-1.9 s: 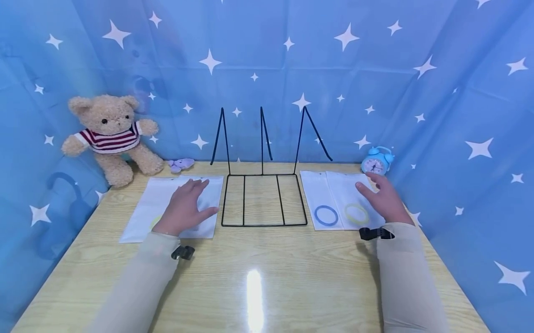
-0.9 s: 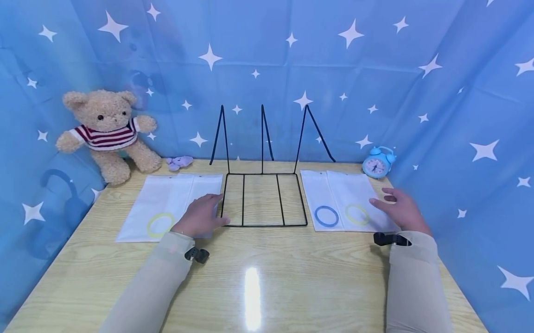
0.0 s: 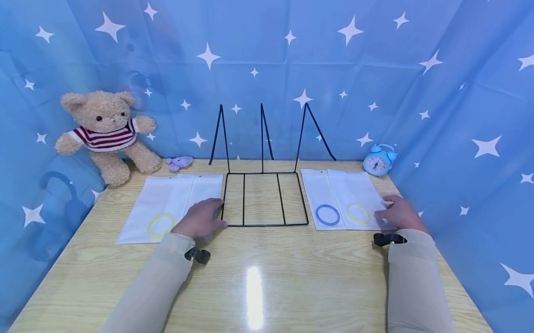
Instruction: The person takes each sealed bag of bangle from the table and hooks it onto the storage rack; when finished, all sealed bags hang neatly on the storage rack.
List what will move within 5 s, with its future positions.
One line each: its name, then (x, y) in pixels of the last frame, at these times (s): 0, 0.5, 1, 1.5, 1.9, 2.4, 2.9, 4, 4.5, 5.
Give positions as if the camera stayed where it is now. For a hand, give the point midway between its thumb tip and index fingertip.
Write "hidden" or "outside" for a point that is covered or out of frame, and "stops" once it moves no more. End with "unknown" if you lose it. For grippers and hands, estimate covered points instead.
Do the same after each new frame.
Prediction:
sealed white bag with yellow bangle: (358, 198) (360, 197) (359, 198) (357, 193) (351, 187) (349, 182) (351, 179) (355, 188) (353, 189) (344, 184)
right hand: (387, 207) (388, 210) (387, 207) (385, 199) (381, 192) (380, 189) (379, 188) (395, 196) (390, 195) (382, 191)

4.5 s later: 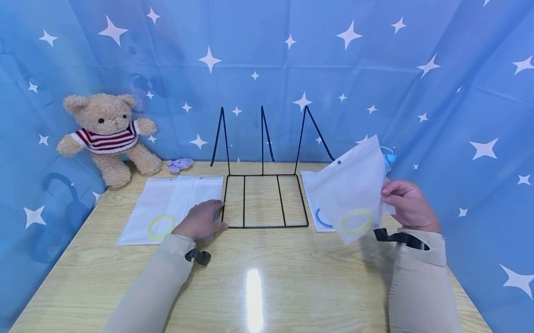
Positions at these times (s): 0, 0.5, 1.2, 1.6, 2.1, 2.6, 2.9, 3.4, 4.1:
sealed white bag with yellow bangle: (352, 190) (343, 185) (330, 168) (323, 161) (318, 152) (316, 149) (307, 143) stops
right hand: (390, 196) (381, 193) (364, 181) (357, 177) (345, 175) (337, 174) (342, 174) (350, 187) (351, 204)

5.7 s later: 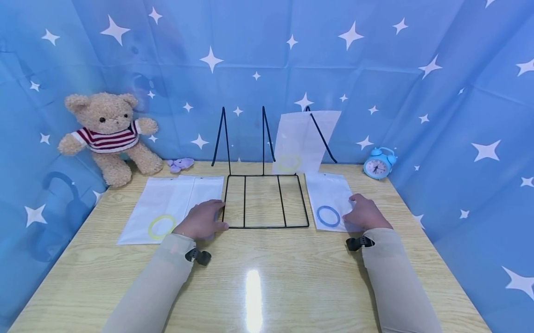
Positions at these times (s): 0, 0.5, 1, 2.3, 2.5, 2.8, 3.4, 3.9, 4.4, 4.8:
sealed white bag with blue bangle: (331, 201) (329, 202) (330, 198) (366, 165) (368, 163) (359, 161) (339, 170) (320, 179) (309, 185) (303, 189)
right hand: (354, 208) (351, 211) (356, 204) (385, 182) (385, 180) (376, 176) (361, 178) (349, 185) (340, 190) (337, 193)

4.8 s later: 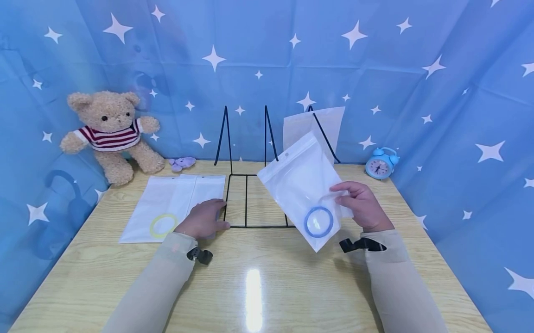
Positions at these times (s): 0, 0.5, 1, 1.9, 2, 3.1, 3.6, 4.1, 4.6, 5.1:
sealed white bag with blue bangle: (305, 189) (306, 193) (299, 193) (292, 173) (292, 172) (284, 153) (278, 152) stops
right hand: (339, 193) (341, 197) (336, 198) (326, 190) (325, 190) (317, 190) (317, 189) (313, 213) stops

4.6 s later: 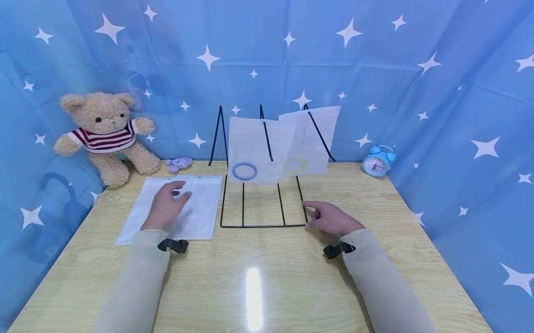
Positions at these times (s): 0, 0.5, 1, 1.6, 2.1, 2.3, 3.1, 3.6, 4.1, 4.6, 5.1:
sealed white bag with yellow bangle: (144, 206) (144, 206) (144, 206) (158, 210) (161, 210) (161, 209) (161, 205) (174, 190) (182, 192) (186, 204) (189, 207)
left hand: (194, 187) (160, 191) (154, 201) (155, 205) (156, 205) (158, 204) (153, 198) (164, 184) (167, 186) (169, 195) (169, 199)

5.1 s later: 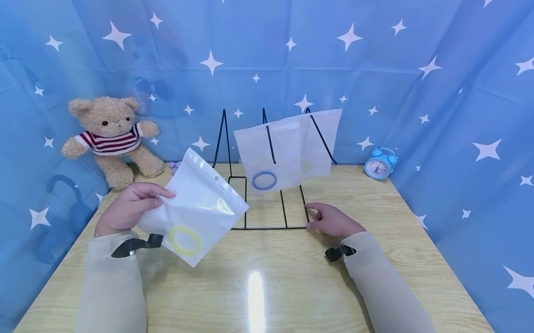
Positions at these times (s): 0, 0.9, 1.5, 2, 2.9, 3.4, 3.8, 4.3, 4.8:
sealed white bag with yellow bangle: (193, 206) (195, 199) (196, 197) (203, 181) (211, 159) (221, 155) stops
left hand: (173, 199) (173, 194) (176, 191) (185, 179) (195, 174) (184, 178) (188, 195) (189, 202) (190, 206)

